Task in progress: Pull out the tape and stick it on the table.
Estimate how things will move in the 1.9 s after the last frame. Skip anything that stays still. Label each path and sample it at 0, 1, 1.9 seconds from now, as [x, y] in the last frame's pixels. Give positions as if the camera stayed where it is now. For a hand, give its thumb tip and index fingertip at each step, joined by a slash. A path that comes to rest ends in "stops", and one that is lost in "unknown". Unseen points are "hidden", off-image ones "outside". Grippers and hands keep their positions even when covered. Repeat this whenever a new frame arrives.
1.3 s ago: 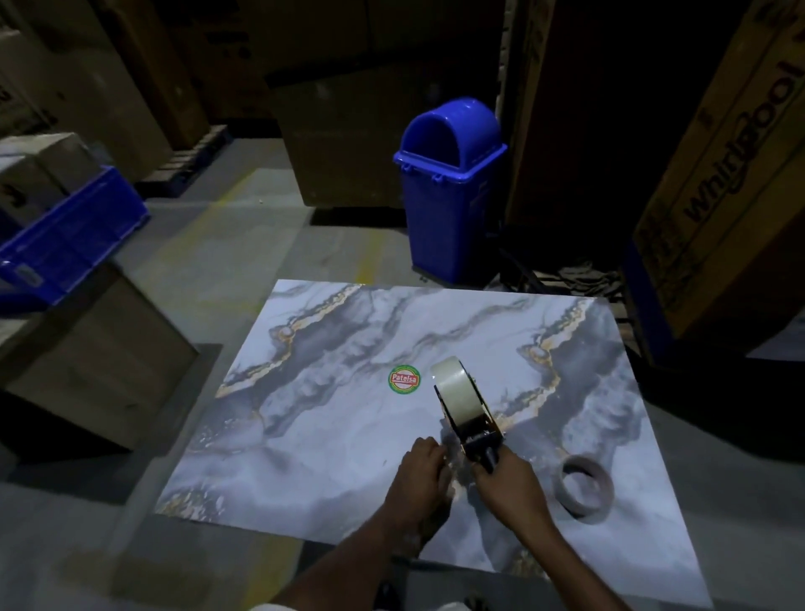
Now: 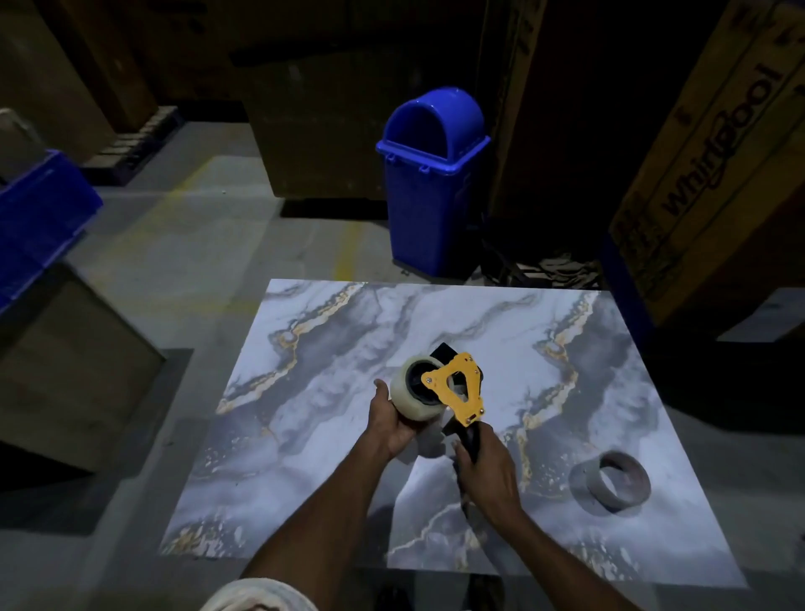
yellow and black tape dispenser with clear tape roll: [447, 393] [438, 370] [432, 369]
left hand: [375, 380]/[419, 387] [391, 360]/[419, 367] [397, 387]/[406, 408]
right hand: [459, 444]/[468, 439] [460, 415]/[466, 399] [471, 385]/[470, 369]

